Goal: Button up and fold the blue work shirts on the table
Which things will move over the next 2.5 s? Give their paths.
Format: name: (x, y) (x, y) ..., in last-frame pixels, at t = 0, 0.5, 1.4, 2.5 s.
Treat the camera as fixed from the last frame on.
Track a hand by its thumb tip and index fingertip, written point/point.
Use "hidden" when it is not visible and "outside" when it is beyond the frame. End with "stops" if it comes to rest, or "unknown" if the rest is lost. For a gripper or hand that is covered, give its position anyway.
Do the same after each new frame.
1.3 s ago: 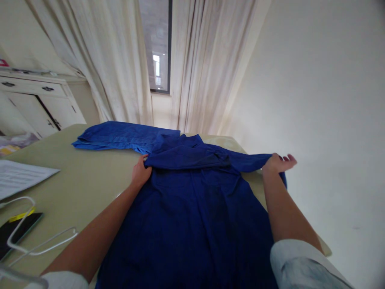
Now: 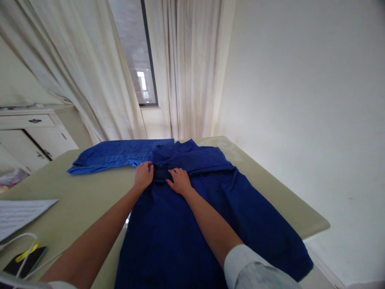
dark blue work shirt: (199, 210) (203, 206) (198, 210) (197, 221)
left hand: (151, 166)/(153, 163) (155, 153)/(156, 152) (154, 156)/(155, 148) outside
right hand: (166, 180)/(168, 171) (166, 179)/(168, 173) (176, 171)/(175, 163) (291, 236)/(306, 240)

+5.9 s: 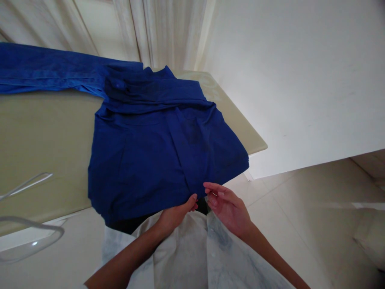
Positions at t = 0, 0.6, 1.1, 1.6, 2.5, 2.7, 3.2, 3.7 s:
dark blue work shirt: (165, 149) (168, 153) (174, 151) (175, 142) (164, 129) (173, 134) (168, 136) (172, 136)
left hand: (196, 194)/(196, 206) (132, 203)/(145, 208) unknown
right hand: (218, 193)/(208, 185) (237, 173)/(238, 158) (253, 167)/(251, 153) (234, 146)/(234, 122) (177, 78)/(175, 68) (189, 92)/(178, 85) (201, 109)/(196, 99) (235, 166)/(242, 161)

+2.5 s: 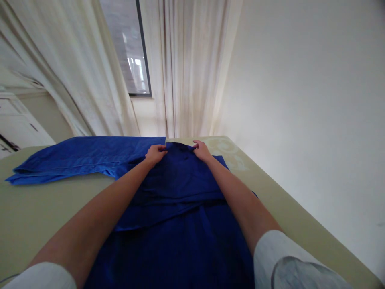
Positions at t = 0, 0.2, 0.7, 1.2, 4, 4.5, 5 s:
dark blue work shirt: (177, 213) (187, 240) outside outside (210, 190) (220, 215) outside
left hand: (169, 152)/(166, 148) (156, 183)/(162, 178) (148, 243)/(161, 219) outside (154, 179)/(157, 166) (186, 182)/(172, 176) unknown
right hand: (195, 151)/(193, 141) (208, 169)/(196, 161) (227, 207)/(219, 190) outside (229, 172)/(235, 162) (240, 181)/(243, 176) outside

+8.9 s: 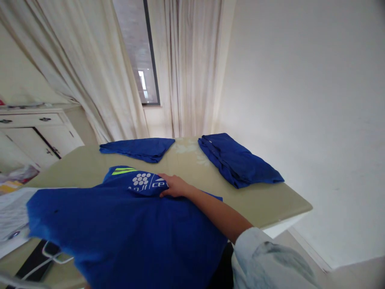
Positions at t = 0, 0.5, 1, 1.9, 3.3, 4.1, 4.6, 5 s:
blue work shirt with reflective stripes: (135, 229) (140, 185) (172, 184) (202, 225) (192, 225) (183, 203) stops
right hand: (159, 198)/(156, 176) (170, 154)/(175, 146) unknown

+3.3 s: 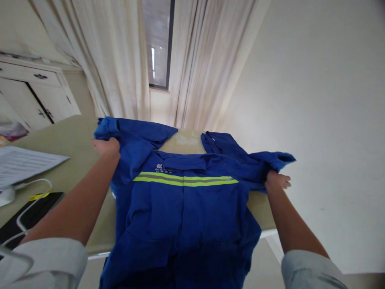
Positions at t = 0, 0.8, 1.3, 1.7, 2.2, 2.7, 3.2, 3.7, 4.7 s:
blue work shirt with reflective stripes: (183, 217) (177, 194) (175, 194) (175, 196) (174, 198) (174, 197) stops
left hand: (126, 136)/(119, 133) (151, 131)/(148, 126) (165, 154)/(164, 151) (168, 155)/(168, 150) (165, 153)/(167, 153) (174, 174)/(179, 170) (176, 178)/(178, 176) stops
right hand: (270, 162)/(282, 157) (216, 136)/(213, 133) (183, 154)/(184, 152) (185, 164)/(182, 165) (172, 178)/(170, 176) (177, 176)/(180, 169) (178, 177)/(179, 173) (179, 179)/(178, 174) (180, 177)/(181, 176)

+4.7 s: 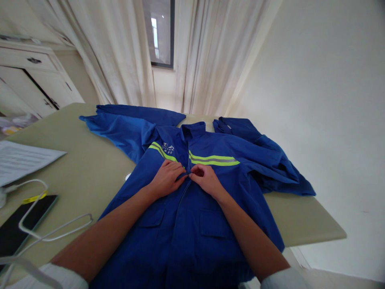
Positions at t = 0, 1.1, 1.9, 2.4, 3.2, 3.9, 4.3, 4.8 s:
blue work shirt with reflective stripes: (183, 197) (183, 198) (183, 197) (182, 200) (182, 200) (183, 200) (183, 196) (185, 189)
left hand: (185, 175)/(185, 175) (184, 174)/(185, 174) (185, 174)/(185, 175) (184, 175)/(186, 176) (187, 177)/(183, 176) (182, 167)/(180, 168) (184, 150)/(180, 149) (154, 138)/(150, 125)
right hand: (190, 175)/(191, 174) (188, 175)/(188, 172) (192, 175)/(188, 173) (192, 173)/(182, 171) (190, 174)/(185, 173) (194, 171)/(193, 169) (201, 154)/(197, 151) (200, 142)/(210, 128)

